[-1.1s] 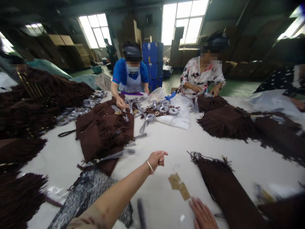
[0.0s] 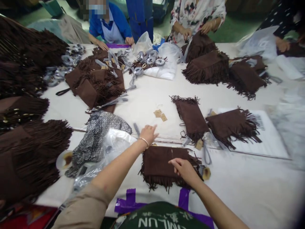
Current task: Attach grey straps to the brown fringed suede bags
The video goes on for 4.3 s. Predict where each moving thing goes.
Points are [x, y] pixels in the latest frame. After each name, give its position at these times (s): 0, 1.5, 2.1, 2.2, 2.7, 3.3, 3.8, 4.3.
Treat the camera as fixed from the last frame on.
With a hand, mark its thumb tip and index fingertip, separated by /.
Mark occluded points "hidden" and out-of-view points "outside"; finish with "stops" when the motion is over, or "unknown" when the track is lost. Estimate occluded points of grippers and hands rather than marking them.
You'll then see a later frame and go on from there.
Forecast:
brown fringed suede bag: [167, 165] [167, 163] [169, 163] [168, 163] [168, 165] [170, 166] [169, 172] [172, 174]
left hand: [159, 137]/[157, 129] [161, 167]/[163, 166] [165, 176]/[164, 175] [162, 174]/[162, 174] [161, 170]/[161, 170] [162, 165]/[163, 164] [157, 163]/[155, 164] [163, 190]/[164, 190]
right hand: [173, 162]/[170, 164] [174, 164]/[171, 164] [166, 175]/[165, 177] [169, 176]/[168, 178] [177, 157]/[176, 159] [171, 170]/[170, 171] [169, 184]/[168, 185] [172, 192]/[168, 190]

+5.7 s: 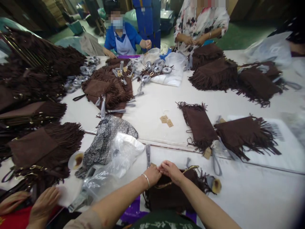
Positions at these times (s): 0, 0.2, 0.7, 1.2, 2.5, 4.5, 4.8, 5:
brown fringed suede bag: [174, 190] [174, 193] [176, 192] [176, 192] [177, 191] hidden hidden [170, 165]
coiled grey strap with gold clasps: [146, 79] [146, 79] [146, 79] [146, 79] [146, 79] [147, 80] [150, 86] [149, 122]
right hand: [163, 165]/[163, 168] [164, 176]/[164, 179] [162, 180]/[163, 181] [164, 177]/[164, 179] [161, 178]/[162, 176] unknown

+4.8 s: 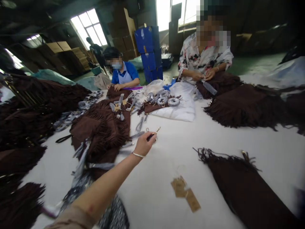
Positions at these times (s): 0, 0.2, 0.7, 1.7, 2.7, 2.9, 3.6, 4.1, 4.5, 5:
coiled grey strap with gold clasps: [151, 137] outside hidden outside outside outside outside outside outside outside
left hand: [156, 136]/[156, 134] outside outside outside outside outside outside outside outside unknown

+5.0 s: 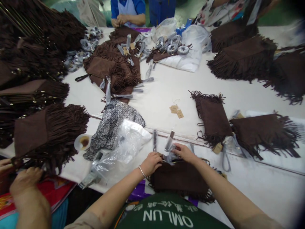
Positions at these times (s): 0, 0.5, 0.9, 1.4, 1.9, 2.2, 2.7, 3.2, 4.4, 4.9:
brown fringed suede bag: [180, 179] [181, 183] [179, 182] [176, 181] [176, 182] [175, 182] [174, 183] [173, 183] [193, 100] [201, 107]
left hand: [163, 166]/[163, 164] [167, 172]/[168, 173] [168, 167]/[171, 167] [166, 173]/[164, 167] [180, 175]/[175, 168] [181, 175]/[171, 170] [192, 169]/[183, 168] [181, 164]/[180, 164] [192, 84]/[189, 88] [198, 94]/[199, 98]
right hand: [172, 151]/[170, 149] [177, 151]/[175, 149] [181, 176]/[178, 179] [193, 170]/[191, 165] [195, 172]/[194, 167] [192, 173]/[191, 169] [191, 175]/[191, 172] [189, 175]/[189, 173] unknown

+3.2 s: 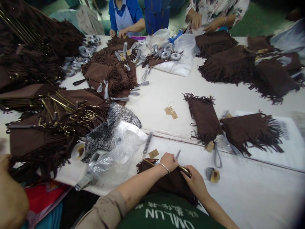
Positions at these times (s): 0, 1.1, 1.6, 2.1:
brown fringed suede bag: [168, 180] [182, 102] [189, 110] [210, 109]
left hand: [176, 162]/[174, 163] [180, 87]/[178, 90] [187, 96]/[189, 99] [202, 97]/[203, 97]

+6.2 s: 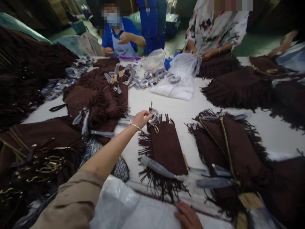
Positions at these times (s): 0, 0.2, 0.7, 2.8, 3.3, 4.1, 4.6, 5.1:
brown fringed suede bag with grey wrist loop: [164, 153] [164, 153] [164, 153] [162, 158] [191, 202] [177, 227] [181, 228] [177, 225]
coiled grey strap with gold clasps: [153, 116] [153, 122] [154, 121] outside stops
left hand: [151, 116]/[150, 118] [143, 137]/[144, 134] [152, 124]/[154, 120] [176, 157]/[173, 154] outside outside outside [161, 228]/[160, 222]

